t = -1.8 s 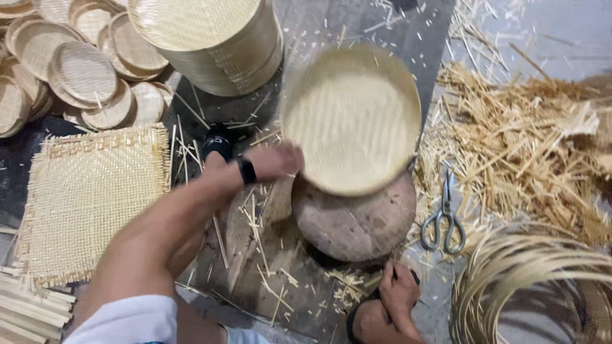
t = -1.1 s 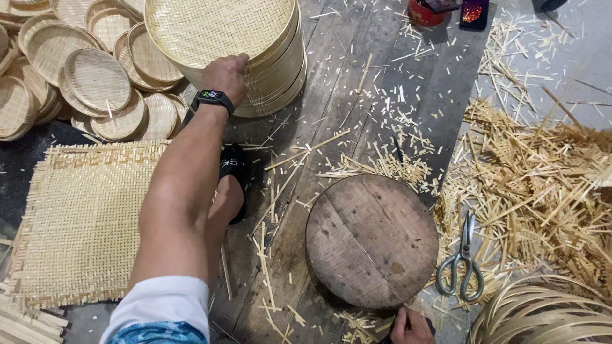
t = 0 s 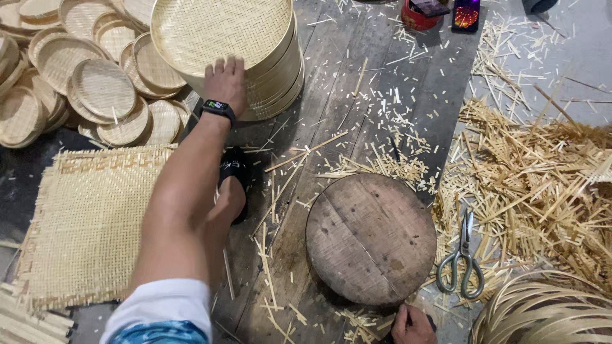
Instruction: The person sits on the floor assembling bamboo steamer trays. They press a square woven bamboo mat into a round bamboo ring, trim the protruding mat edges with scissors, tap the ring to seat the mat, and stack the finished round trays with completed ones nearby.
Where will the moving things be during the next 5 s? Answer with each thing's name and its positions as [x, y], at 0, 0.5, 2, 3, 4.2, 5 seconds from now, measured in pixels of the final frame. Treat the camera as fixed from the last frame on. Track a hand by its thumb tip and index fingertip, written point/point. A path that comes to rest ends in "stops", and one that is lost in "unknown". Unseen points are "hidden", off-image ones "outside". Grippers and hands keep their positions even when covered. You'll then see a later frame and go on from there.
round woven bamboo tray: [222, 29] [217, 93] [217, 93] [217, 93] [217, 93] hidden
square woven bamboo mat: [94, 226] [115, 227] [85, 236] [28, 220] [363, 242] [398, 273]
left hand: [239, 78]/[238, 54] [195, 243]/[141, 231] [39, 234]/[41, 238] outside [316, 262]/[312, 242] [358, 318]/[361, 315]
right hand: [403, 301]/[405, 300] [392, 299]/[395, 300] [403, 292]/[407, 292] [400, 290]/[405, 289] [417, 276]/[427, 274] [357, 285]/[366, 259]

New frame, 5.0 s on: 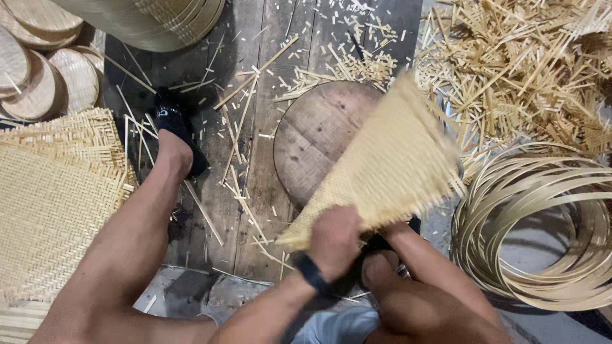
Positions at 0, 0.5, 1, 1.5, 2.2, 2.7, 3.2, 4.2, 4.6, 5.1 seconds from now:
square woven bamboo mat: [382, 167] [343, 144] [331, 156] [336, 161] stops
thin bamboo ring: hidden hidden hidden hidden [548, 236] outside outside outside outside [456, 100]
left hand: [347, 221]/[349, 218] [277, 149]/[269, 142] [266, 149]/[250, 140] [261, 144]/[220, 120] [245, 140]/[212, 124] [252, 129]/[220, 110] [253, 132]/[226, 113] [302, 151]/[285, 126] [376, 142]/[427, 143] [361, 189]/[335, 148]
right hand: [343, 192]/[347, 163] [337, 187]/[345, 157] [499, 224]/[538, 229] [472, 243]/[493, 240] outside outside outside outside outside outside

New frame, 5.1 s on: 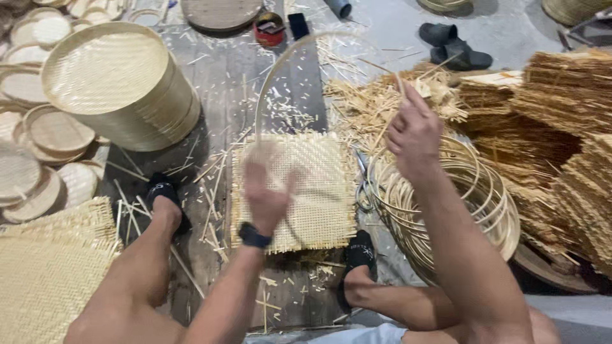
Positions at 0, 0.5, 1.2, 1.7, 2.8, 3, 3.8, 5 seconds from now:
thin bamboo ring: [330, 119] [309, 178] [291, 140] [285, 162] [294, 195] [293, 195] [294, 197] [301, 199]
left hand: [297, 173]/[277, 150] [216, 152]/[227, 162] [202, 156]/[217, 163] [208, 170]/[214, 178] [239, 208]/[235, 202] [238, 208]/[233, 205] [242, 209]/[236, 205] [287, 150]/[287, 148]
right hand: [404, 99]/[400, 79] [374, 132]/[363, 120] [377, 144]/[373, 128] [362, 162]/[360, 147] [344, 192]/[348, 182] [346, 193]/[349, 185] [346, 194]/[351, 194] [298, 186]/[297, 175]

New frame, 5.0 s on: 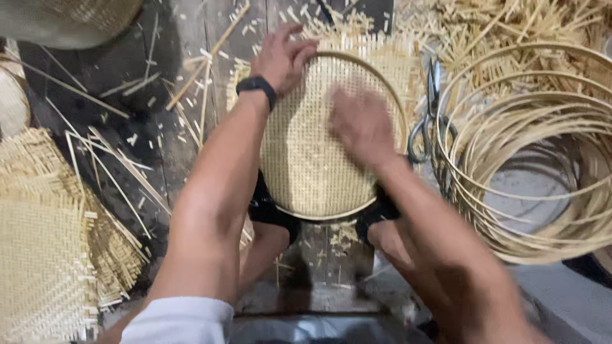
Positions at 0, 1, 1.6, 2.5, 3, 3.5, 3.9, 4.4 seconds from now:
square woven bamboo mat: [325, 134] [326, 145] [321, 142] [322, 132] [321, 145] [323, 120] [327, 146] [325, 155]
thin bamboo ring: [330, 135] [326, 145] [322, 143] [321, 131] [321, 145] [323, 120] [327, 142] [325, 151]
round wooden mold block: hidden hidden hidden hidden hidden [322, 120] [328, 140] [324, 149]
left hand: [314, 47]/[315, 41] [313, 53]/[299, 71] [244, 94]/[247, 99] [244, 90]/[230, 94] [213, 115]/[208, 120] [222, 107]/[239, 102] [234, 115]/[253, 113] [309, 156]/[262, 137]
right hand: [329, 123]/[329, 102] [390, 85]/[388, 94] [264, 70]/[290, 74] [298, 198]/[295, 174] [434, 141]/[435, 134] [439, 106]/[405, 108] [428, 116]/[403, 110] [342, 137]/[336, 98]

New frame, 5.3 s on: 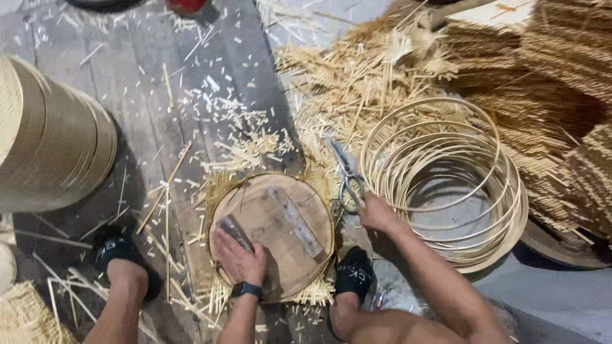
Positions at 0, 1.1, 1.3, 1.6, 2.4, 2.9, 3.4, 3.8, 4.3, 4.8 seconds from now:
metal scissors: [348, 179] [354, 192] [332, 192] [332, 195] [314, 191] [317, 193] [324, 197] [315, 197] stops
left hand: [254, 240]/[216, 227] [301, 240]/[285, 203] [301, 240]/[286, 203] [296, 253]/[290, 213] [285, 268]/[294, 225] [272, 263]/[295, 237] [264, 277]/[286, 252] [288, 205]/[234, 226] [303, 223]/[245, 216] [306, 239]/[253, 214]
right hand: [357, 204]/[363, 190] [355, 214]/[364, 209] [339, 203]/[350, 186] [345, 203]/[350, 194] [331, 195]/[338, 187] [330, 200]/[337, 189] [339, 197]/[343, 190] [326, 205]/[337, 195] [327, 200]/[333, 192] [331, 198]/[338, 190]

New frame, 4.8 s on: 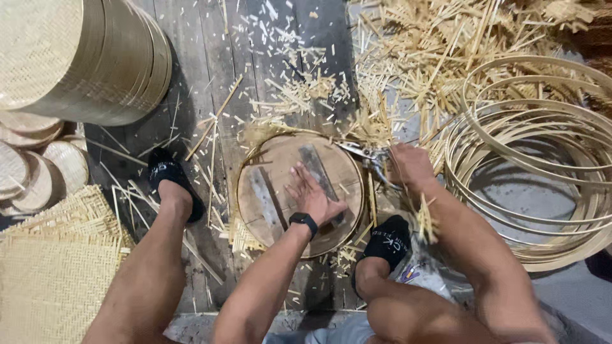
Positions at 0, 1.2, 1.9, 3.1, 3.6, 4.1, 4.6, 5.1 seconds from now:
metal scissors: [369, 156] [349, 151] [367, 156] [353, 147] [359, 151] [362, 154] stops
left hand: [346, 200]/[297, 164] [322, 228]/[311, 180] [302, 222]/[323, 197] [330, 167]/[274, 167] [344, 182]/[284, 163] [346, 206]/[299, 161] [342, 218]/[309, 167] [325, 233]/[313, 178]
right hand: [382, 161]/[391, 155] [363, 158]/[373, 141] [375, 168]/[390, 164] [376, 150]/[380, 151] [386, 155]/[388, 157] [383, 162]/[386, 163] [390, 167]/[391, 165] [381, 166]/[384, 164]

